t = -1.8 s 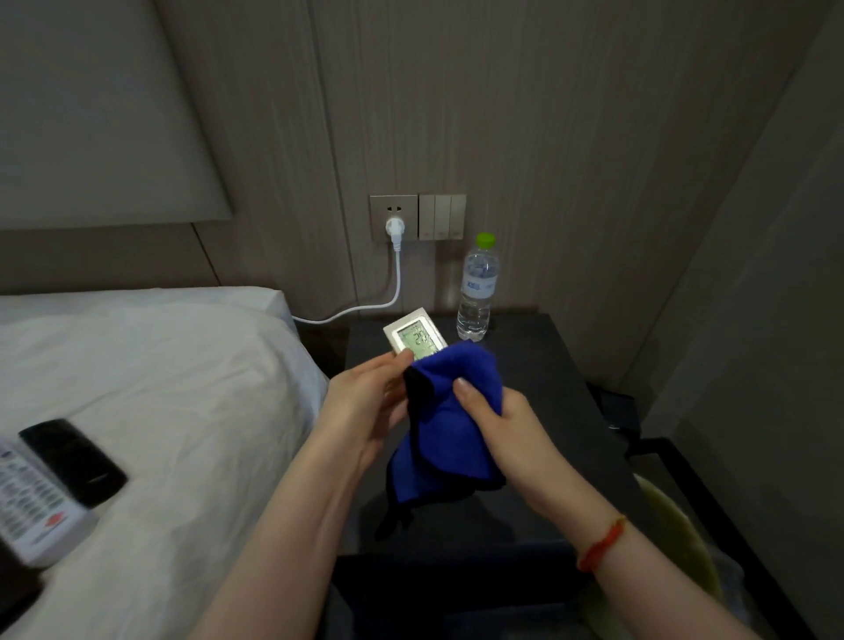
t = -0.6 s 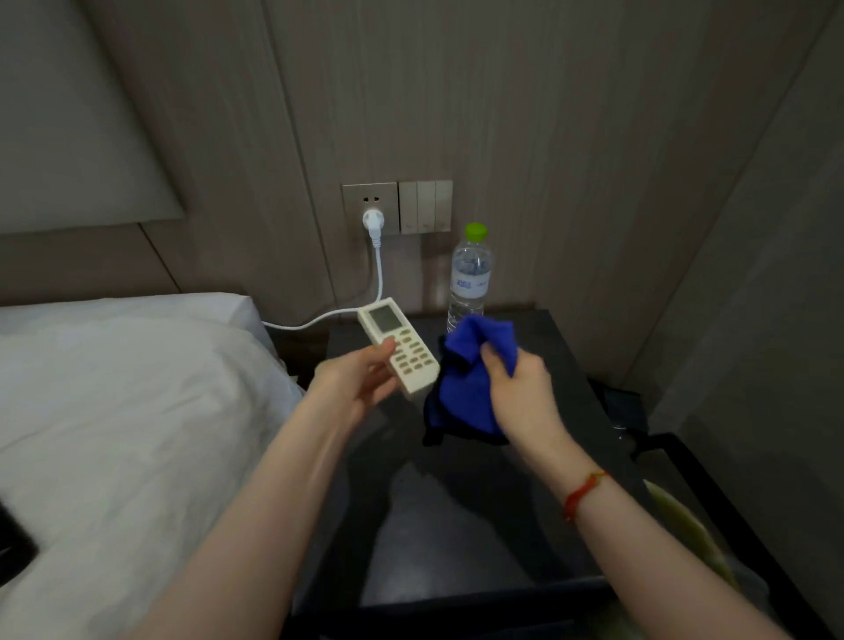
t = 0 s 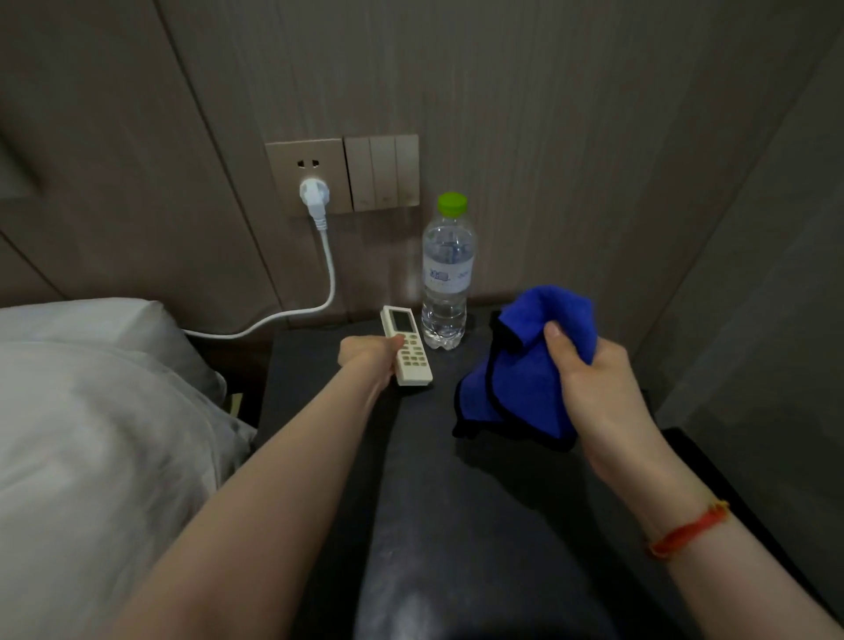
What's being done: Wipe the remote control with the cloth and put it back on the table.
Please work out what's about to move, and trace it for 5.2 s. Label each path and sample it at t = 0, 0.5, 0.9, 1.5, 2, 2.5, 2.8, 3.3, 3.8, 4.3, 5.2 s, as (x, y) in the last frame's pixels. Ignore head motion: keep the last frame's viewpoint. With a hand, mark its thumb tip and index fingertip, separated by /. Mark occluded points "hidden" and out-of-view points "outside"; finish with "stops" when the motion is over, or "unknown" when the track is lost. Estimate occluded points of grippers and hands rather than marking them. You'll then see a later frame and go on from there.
blue cloth with black trim: (522, 368) (518, 374) (501, 378) (253, 504) outside outside outside outside outside outside outside
slim black remote: outside outside outside outside outside outside outside outside outside (81, 609) outside
left hand: (407, 342)/(393, 346) (407, 340)/(386, 348) (380, 346)/(375, 351) (201, 458)/(225, 422) outside outside outside outside outside outside outside
right hand: (547, 316)/(533, 334) (540, 322)/(526, 343) (519, 327)/(502, 346) (223, 424)/(230, 406) outside outside outside outside outside/(23, 634) outside outside/(118, 597)

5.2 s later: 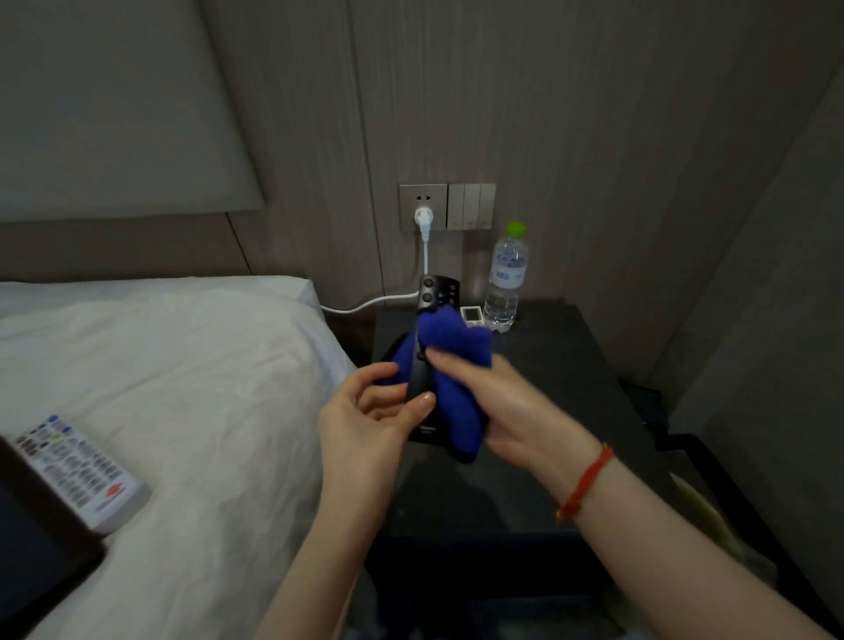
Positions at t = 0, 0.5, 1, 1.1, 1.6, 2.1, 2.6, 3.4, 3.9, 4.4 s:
blue cloth with black trim: (452, 381) (434, 393) (456, 397) (441, 376) (451, 411) (449, 432) (439, 409) (439, 420) (438, 419) (471, 396)
slim black remote: (425, 359) (419, 347) (426, 349) (434, 341) (433, 366) (420, 375) (422, 361) (419, 370) (422, 374) (453, 329)
left hand: (429, 397)/(404, 365) (431, 297)/(420, 315) (417, 310)/(419, 312) (443, 321)/(444, 323) (426, 326)/(423, 322) (406, 323)/(401, 317) (432, 330)/(417, 321) (412, 325)/(403, 324) (415, 326)/(404, 329) (451, 360)/(468, 351)
right hand: (426, 356)/(412, 348) (427, 399)/(425, 377) (462, 414)/(434, 340) (442, 384)/(423, 341) (456, 409)/(440, 364) (449, 435)/(431, 395) (428, 432)/(403, 383) (442, 430)/(431, 389) (435, 426)/(428, 384) (470, 368)/(464, 377)

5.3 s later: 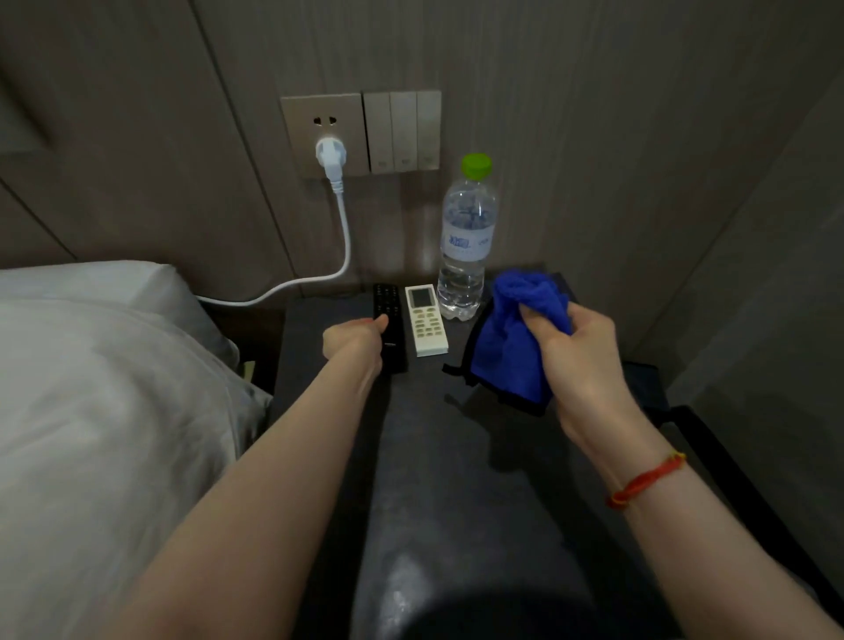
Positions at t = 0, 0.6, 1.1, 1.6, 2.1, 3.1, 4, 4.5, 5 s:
blue cloth with black trim: (512, 339) (510, 350) (466, 353) (247, 468) outside (109, 547) (261, 517) (270, 480) (273, 448)
white TV remote with colored buttons: outside outside outside outside outside outside (312, 385) (279, 505) (292, 514)
left hand: (394, 316)/(382, 323) (399, 325)/(384, 330) (359, 333)/(352, 335) (175, 427)/(199, 394) outside outside outside/(320, 544) outside/(307, 510) outside/(306, 449)
right hand: (520, 298)/(517, 312) (516, 310)/(509, 321) (464, 305)/(458, 314) (226, 386)/(218, 426) outside (111, 438)/(16, 460) (315, 531)/(201, 429) (316, 522)/(203, 421) (335, 478)/(238, 384)

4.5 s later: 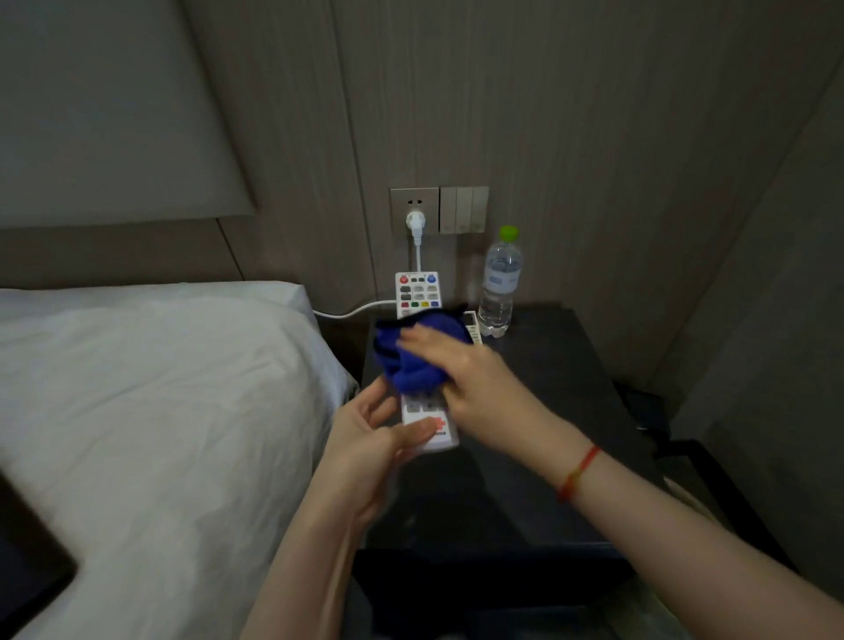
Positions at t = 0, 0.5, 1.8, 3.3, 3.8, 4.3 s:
blue cloth with black trim: (415, 356) (416, 346) (459, 373) (450, 411) (440, 395) (443, 408)
white TV remote with colored buttons: (423, 359) (424, 369) (448, 319) (420, 354) (416, 347) (420, 346)
left hand: (443, 438)/(429, 369) (437, 421)/(424, 353) (441, 278)/(441, 287) (393, 296)/(388, 301) (399, 303)/(395, 306) (405, 327)/(418, 332)
right hand: (431, 376)/(394, 331) (438, 361)/(405, 320) (450, 398)/(460, 354) (441, 426)/(442, 364) (424, 399)/(424, 340) (433, 379)/(427, 369)

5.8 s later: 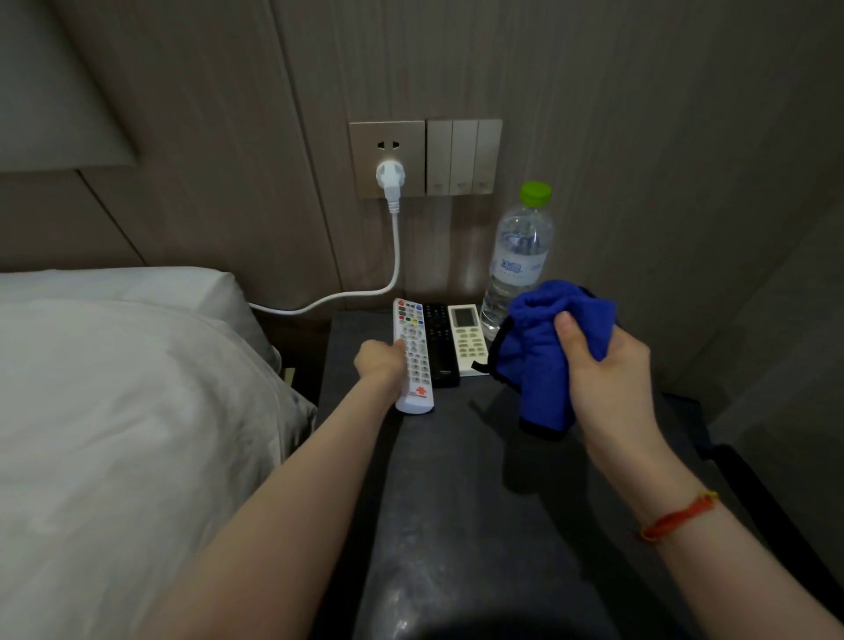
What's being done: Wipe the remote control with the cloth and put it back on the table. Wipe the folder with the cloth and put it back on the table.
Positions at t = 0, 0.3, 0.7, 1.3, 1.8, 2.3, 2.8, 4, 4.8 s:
blue cloth with black trim: (541, 355) (545, 357) (516, 365) (67, 615) outside outside outside (362, 472) outside
dark folder with brown spine: hidden hidden hidden hidden hidden hidden hidden (357, 633) (364, 560)
left hand: (399, 342)/(397, 354) (396, 339)/(392, 353) (362, 351)/(375, 351) outside unknown
right hand: (561, 310)/(555, 330) (564, 310)/(556, 329) (530, 310)/(522, 327) (5, 507)/(85, 435) outside outside unknown

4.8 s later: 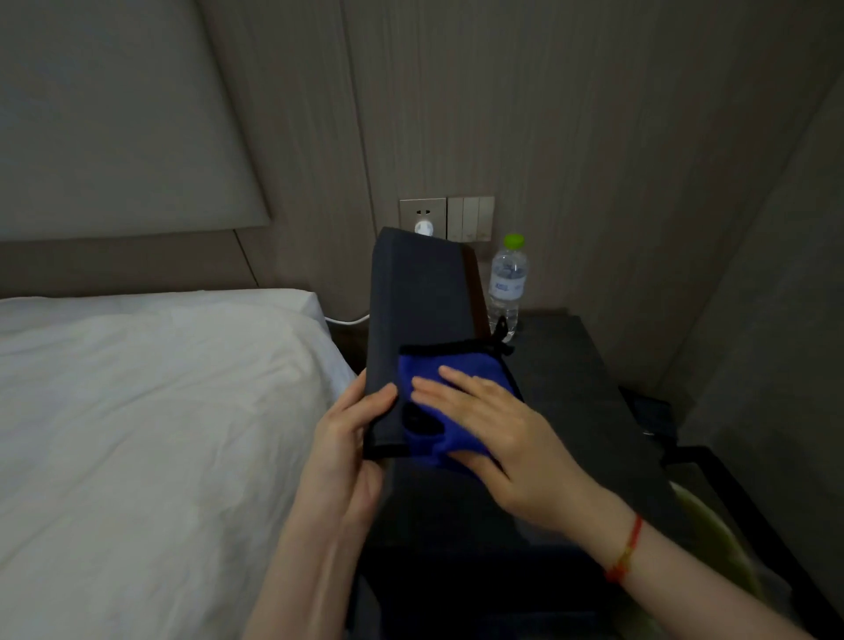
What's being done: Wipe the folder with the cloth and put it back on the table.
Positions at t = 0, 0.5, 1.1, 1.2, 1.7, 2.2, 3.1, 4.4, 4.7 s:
blue cloth with black trim: (452, 393) (504, 382) (484, 418) (491, 410) (435, 341) (420, 353) (441, 411) (486, 442) (481, 414)
dark folder with brown spine: (429, 337) (456, 337) (428, 341) (434, 342) (464, 362) (460, 370) (407, 331) (441, 344) (434, 357)
left hand: (398, 398)/(407, 356) (422, 388)/(395, 361) (422, 358)/(431, 369) (427, 353)/(437, 349) (432, 346)/(445, 330) (424, 359)/(438, 330) (391, 331)/(408, 321) (429, 367)/(427, 375) (430, 383)/(422, 384)
right hand: (444, 439)/(417, 382) (493, 355)/(488, 358) (472, 440)/(460, 374) (480, 415)/(465, 356) (429, 331)/(399, 284) (428, 336)/(380, 294) (433, 405)/(411, 349) (490, 383)/(487, 396) (479, 397)/(471, 345)

